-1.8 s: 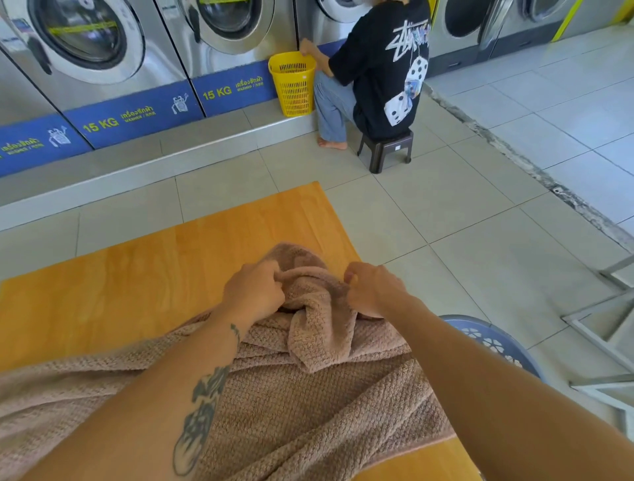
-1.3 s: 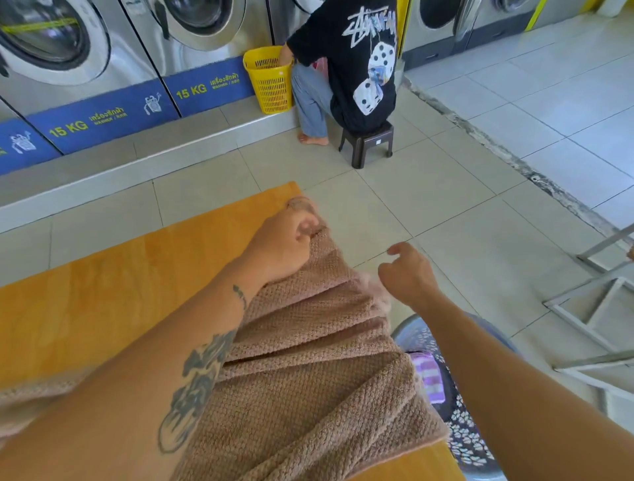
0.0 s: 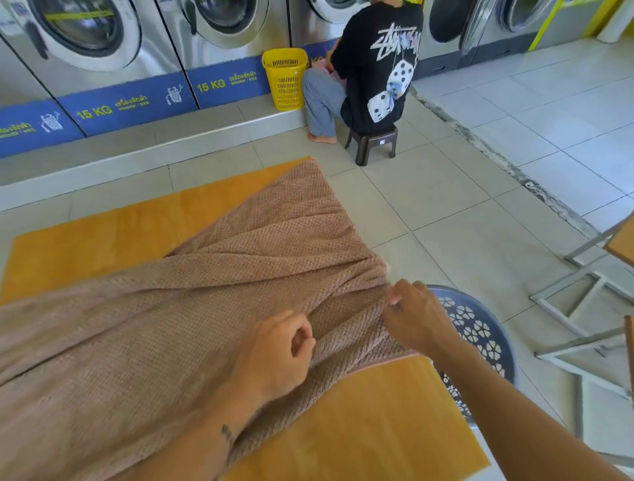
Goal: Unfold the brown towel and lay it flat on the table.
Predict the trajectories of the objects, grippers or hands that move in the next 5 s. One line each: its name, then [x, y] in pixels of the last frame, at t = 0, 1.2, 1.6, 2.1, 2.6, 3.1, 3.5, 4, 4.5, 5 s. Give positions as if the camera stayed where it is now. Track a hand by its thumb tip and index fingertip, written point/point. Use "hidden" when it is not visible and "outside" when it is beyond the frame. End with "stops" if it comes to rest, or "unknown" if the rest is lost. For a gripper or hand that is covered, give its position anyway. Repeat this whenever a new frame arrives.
brown towel: [208, 317] [203, 378] [211, 368] [211, 368] [197, 339] [193, 318] [152, 302] [143, 272] [144, 296] [140, 300]
left hand: [314, 336]/[308, 344] outside [283, 427]/[292, 424] [124, 290]/[141, 291] [75, 286]/[93, 289] [67, 284]/[76, 275] [12, 213]/[20, 220] outside outside/[10, 280] outside
right hand: [395, 310]/[387, 299] [482, 424]/[471, 424] [429, 349]/[408, 339] [256, 260]/[248, 257] [162, 261]/[155, 254] [173, 203]/[168, 199] [167, 198]/[164, 189] [92, 289]/[74, 278] [59, 261]/[34, 238] [36, 268]/[44, 271]

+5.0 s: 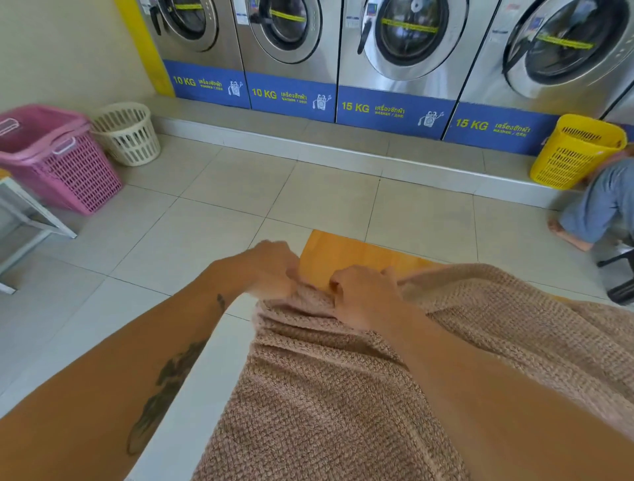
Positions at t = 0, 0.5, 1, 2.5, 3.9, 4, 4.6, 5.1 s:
brown towel: [396, 392] [378, 366] [436, 394] outside outside outside [463, 410] [455, 379]
left hand: [286, 284]/[288, 284] [275, 204]/[277, 207] [309, 287]/[298, 256] outside outside outside [464, 309]/[450, 286] [490, 281]/[491, 258]
right hand: [336, 295]/[337, 299] [360, 209]/[349, 210] [403, 328]/[402, 295] unknown

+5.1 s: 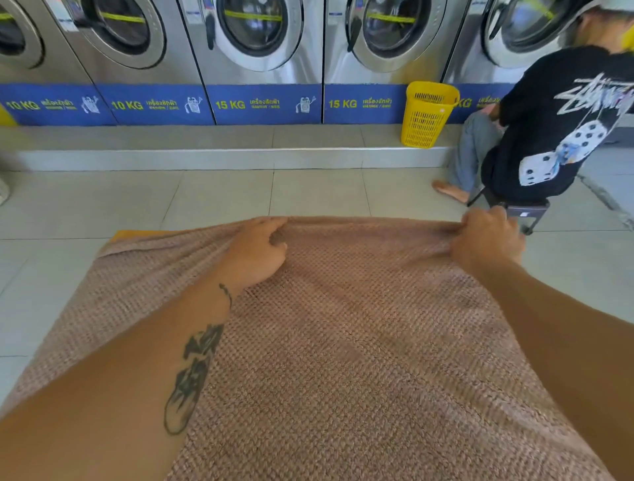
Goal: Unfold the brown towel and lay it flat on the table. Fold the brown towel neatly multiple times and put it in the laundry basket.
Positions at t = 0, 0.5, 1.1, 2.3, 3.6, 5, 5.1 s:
brown towel: [317, 342] [324, 380] [324, 380] [348, 423] [346, 447] [343, 462] [345, 463]
left hand: [283, 239]/[286, 217] [218, 287]/[223, 266] outside unknown
right hand: [460, 238]/[464, 221] [377, 293]/[384, 260] outside unknown

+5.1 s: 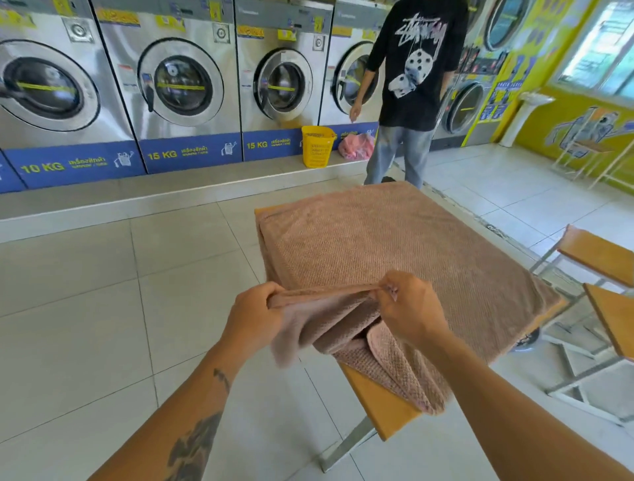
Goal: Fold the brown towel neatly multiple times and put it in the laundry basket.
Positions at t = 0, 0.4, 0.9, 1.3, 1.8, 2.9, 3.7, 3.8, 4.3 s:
brown towel: [396, 273] [404, 274] [405, 276] [398, 273] [370, 265] [369, 274] [419, 282] [430, 286] [448, 277]
left hand: [280, 306]/[290, 303] [336, 272]/[341, 275] [349, 250]/[338, 263] [351, 232]/[337, 238] [328, 195]/[326, 206] [283, 151]/[285, 154] [460, 160]/[465, 161] [486, 170]/[487, 171] [533, 193]/[531, 198]
right hand: [379, 289]/[379, 294] [339, 285]/[335, 266] [390, 257]/[385, 248] [382, 218]/[376, 217] [364, 231]/[366, 213] [412, 216]/[406, 220] [575, 268]/[574, 280] [600, 269]/[594, 280] outside/[624, 259]

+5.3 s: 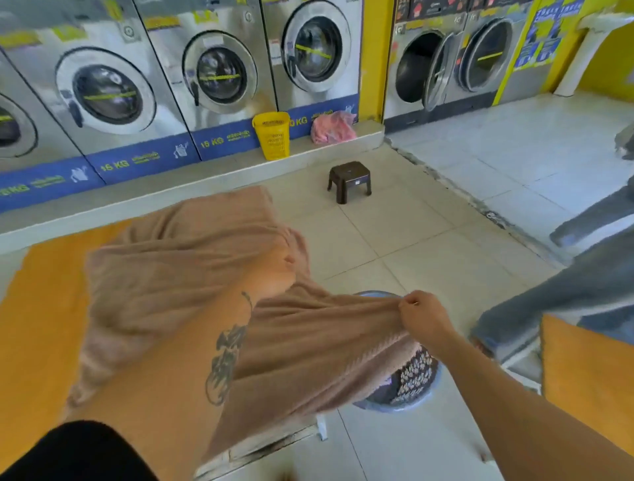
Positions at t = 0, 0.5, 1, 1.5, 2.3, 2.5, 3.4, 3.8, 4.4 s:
brown towel: [223, 312] [223, 318] [223, 318] [223, 318] [230, 290] [228, 281] [228, 270] [224, 268] [223, 262]
left hand: [285, 273]/[293, 276] [222, 335]/[234, 321] [177, 320]/[193, 307] [210, 230]/[220, 224] [208, 239]/[212, 240] [203, 231]/[207, 232] [179, 215]/[179, 210] [145, 206]/[147, 206] [146, 215]/[149, 208]
right hand: [408, 304]/[402, 311] [358, 327]/[356, 328] [307, 303]/[300, 292] [292, 223]/[285, 225] [279, 222]/[279, 223] [268, 202]/[268, 200] [252, 195]/[250, 191] [235, 186]/[235, 186] [236, 187]/[237, 189]

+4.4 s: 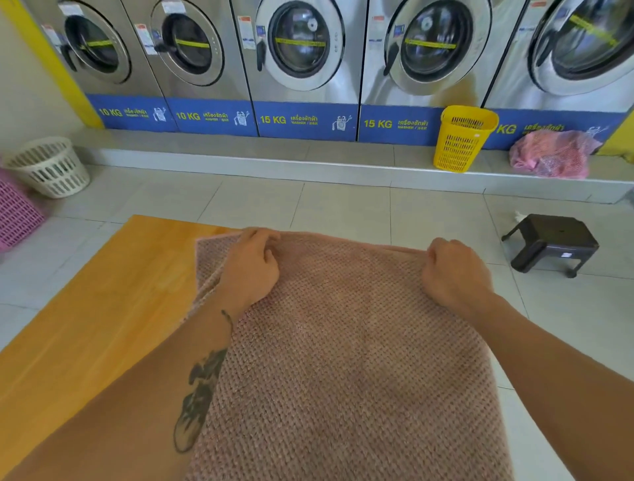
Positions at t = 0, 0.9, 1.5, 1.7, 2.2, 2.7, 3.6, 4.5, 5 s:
brown towel: [342, 352] outside outside outside outside outside outside outside outside
left hand: [265, 251]/[275, 236] outside outside outside outside outside outside outside unknown
right hand: [431, 260]/[429, 260] outside unknown

